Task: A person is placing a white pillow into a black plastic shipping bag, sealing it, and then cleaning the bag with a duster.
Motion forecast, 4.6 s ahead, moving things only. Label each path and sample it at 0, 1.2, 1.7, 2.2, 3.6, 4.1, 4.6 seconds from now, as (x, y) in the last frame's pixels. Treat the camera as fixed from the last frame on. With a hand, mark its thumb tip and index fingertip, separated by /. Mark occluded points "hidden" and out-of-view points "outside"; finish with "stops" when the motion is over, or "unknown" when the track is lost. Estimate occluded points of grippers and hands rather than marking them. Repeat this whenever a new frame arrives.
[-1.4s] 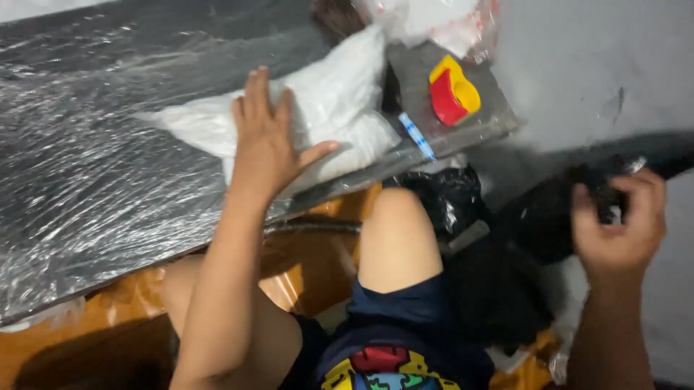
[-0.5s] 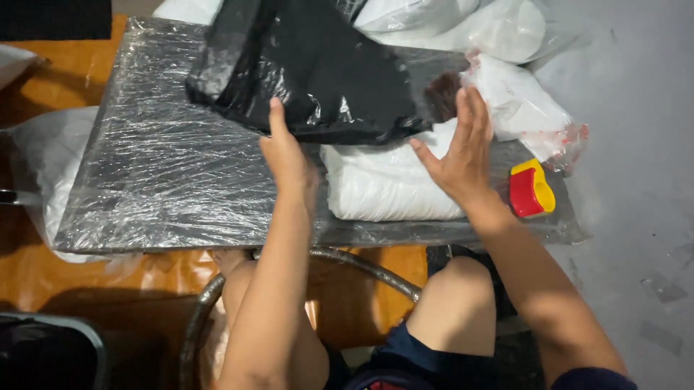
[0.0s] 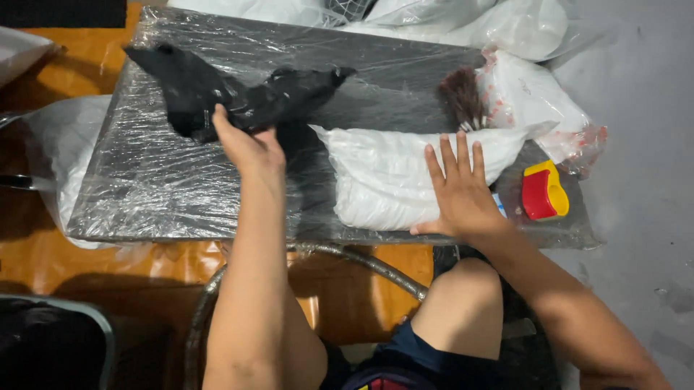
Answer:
white plastic-wrapped pillow: (407, 177) (443, 179) (437, 180) (443, 173) (446, 273) (440, 267) (425, 264)
black plastic shipping bag: (239, 95) (309, 142) (315, 143) (319, 137) (350, 134) (346, 139) (343, 141)
left hand: (215, 99)/(228, 98) (350, 188)/(382, 202) (305, 191)/(305, 165) (323, 194)/(322, 187) (382, 152)/(380, 149) (385, 166)/(386, 163) (388, 183)/(390, 181)
right hand: (414, 232)/(429, 146) (458, 189)/(498, 147) (436, 186)/(474, 146) (450, 182)/(488, 145) (472, 307)/(479, 240) (466, 261)/(461, 226) (441, 266)/(458, 218)

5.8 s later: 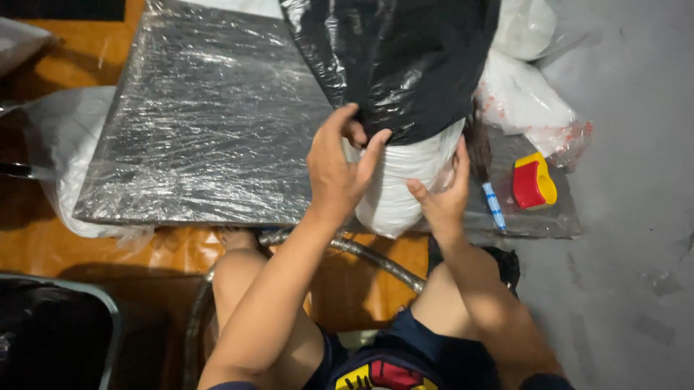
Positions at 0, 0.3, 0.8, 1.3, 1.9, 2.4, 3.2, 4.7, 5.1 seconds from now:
white plastic-wrapped pillow: (403, 179) (391, 179) (386, 196) (387, 211) (381, 211) (377, 211) (385, 193) (397, 200) (399, 202)
black plastic shipping bag: (396, 60) (404, 50) (418, 70) (424, 78) (424, 104) (406, 115) (395, 86) (385, 112) (381, 112)
left hand: (389, 135)/(354, 106) (396, 146)/(327, 85) (400, 179)/(330, 94) (391, 203)/(340, 138) (394, 191)/(348, 113) (387, 193)/(342, 128) (378, 160)/(337, 143) (393, 180)/(369, 132) (397, 175)/(392, 156)
right hand: (401, 182)/(458, 137) (392, 188)/(446, 147) (456, 134)/(465, 93) (440, 165)/(436, 153) (422, 185)/(422, 181) (412, 183)/(419, 169) (421, 142)/(430, 142) (415, 175)/(410, 167) (410, 172)/(403, 160)

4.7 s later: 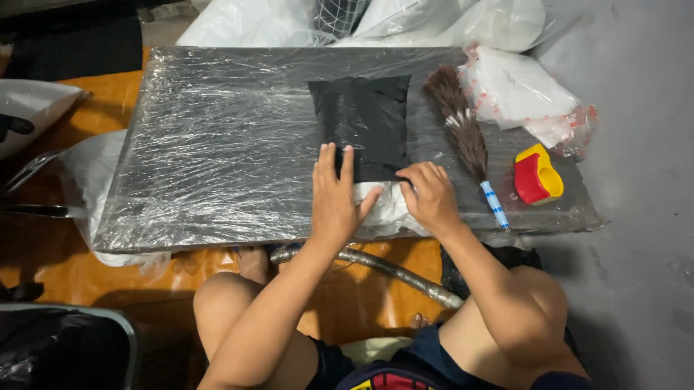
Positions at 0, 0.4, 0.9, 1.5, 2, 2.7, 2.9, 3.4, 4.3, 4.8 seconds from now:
white plastic-wrapped pillow: (386, 209) (387, 212) (388, 211) (373, 216) (369, 210) (371, 216) (372, 209) (377, 210) (378, 196) (393, 196)
left hand: (380, 190)/(349, 147) (382, 184)/(373, 167) (371, 193)/(364, 187) (347, 165)/(314, 173) (359, 164)/(311, 156) (361, 176)/(319, 180) (358, 169)/(321, 178) (367, 167)/(322, 177) (356, 160)/(320, 179) (388, 203)/(341, 178)
right hand: (402, 182)/(397, 175) (395, 181)/(385, 170) (410, 185)/(407, 170) (402, 174)/(411, 179) (400, 181)/(409, 162) (397, 186)/(409, 172) (395, 187)/(407, 167) (398, 191)/(417, 187) (376, 187)/(412, 168) (402, 173)/(420, 169)

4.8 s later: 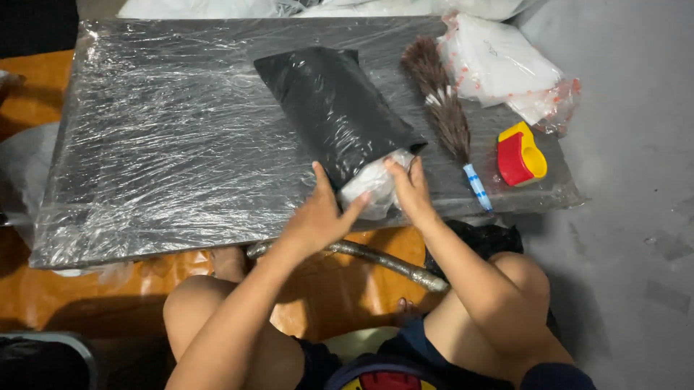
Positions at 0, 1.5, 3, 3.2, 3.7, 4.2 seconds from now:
white plastic-wrapped pillow: (373, 184) (365, 177) (341, 187) (336, 186) (350, 184) (346, 193)
black plastic shipping bag: (336, 114) (322, 101) (306, 99) (311, 100) (296, 104) (296, 104)
left hand: (367, 194)/(316, 168) (370, 187)/(351, 115) (337, 143)/(272, 148) (328, 143)/(268, 150) (328, 147)/(267, 157) (335, 148)/(272, 164)
right hand: (381, 158)/(401, 151) (356, 180)/(385, 153) (334, 196)/(361, 144) (337, 189)/(363, 145) (384, 133)/(404, 115) (348, 155)/(381, 138)

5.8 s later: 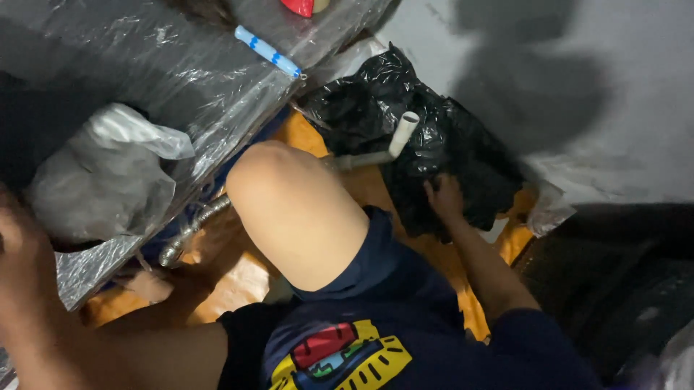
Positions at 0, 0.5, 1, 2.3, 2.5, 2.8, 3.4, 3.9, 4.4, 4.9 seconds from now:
white plastic-wrapped pillow: hidden (96, 175) (95, 160) hidden hidden hidden (6, 226) stops
black plastic shipping bag: hidden (13, 105) outside outside stops
black plastic shipping bag: (396, 119) (368, 101) (377, 92) (109, 265) (106, 243) (26, 237) (33, 330) outside (84, 275) (274, 170)
right hand: (426, 184)/(438, 182) (403, 118)/(429, 90) (429, 86)/(438, 81) (51, 108)/(24, 49) (118, 33)/(130, 33) (166, 56)/(153, 43) (155, 230)/(162, 204) (116, 201)/(102, 185) (114, 71)/(166, 108) (269, 55)/(254, 57)

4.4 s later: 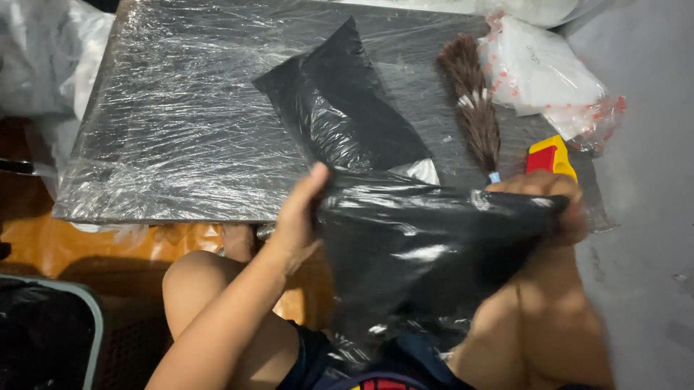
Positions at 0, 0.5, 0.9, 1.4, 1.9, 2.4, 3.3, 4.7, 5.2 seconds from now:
black plastic shipping bag: (338, 108) (338, 108) (338, 108) (338, 108) (338, 108) (338, 108) (316, 102) (354, 136) (354, 136)
black plastic shipping bag: (418, 255) (463, 266) (453, 269) (427, 238) (399, 238) (408, 233) (434, 209) (380, 283) (371, 253)
left hand: (320, 175)/(337, 181) (402, 252)/(398, 262) (391, 252)/(386, 250) (370, 227)/(362, 226) (325, 170)/(321, 191) (319, 181)/(320, 207) (344, 168)/(343, 175) (323, 277)/(320, 277) (321, 239)/(324, 238)
right hand: (590, 215)/(561, 231) (489, 196)/(475, 187) (470, 190)/(460, 178) (441, 161)/(436, 147) (423, 148)/(421, 144) (413, 160)/(411, 143) (425, 160)/(423, 142) (426, 262)/(423, 251) (434, 240)/(437, 232)

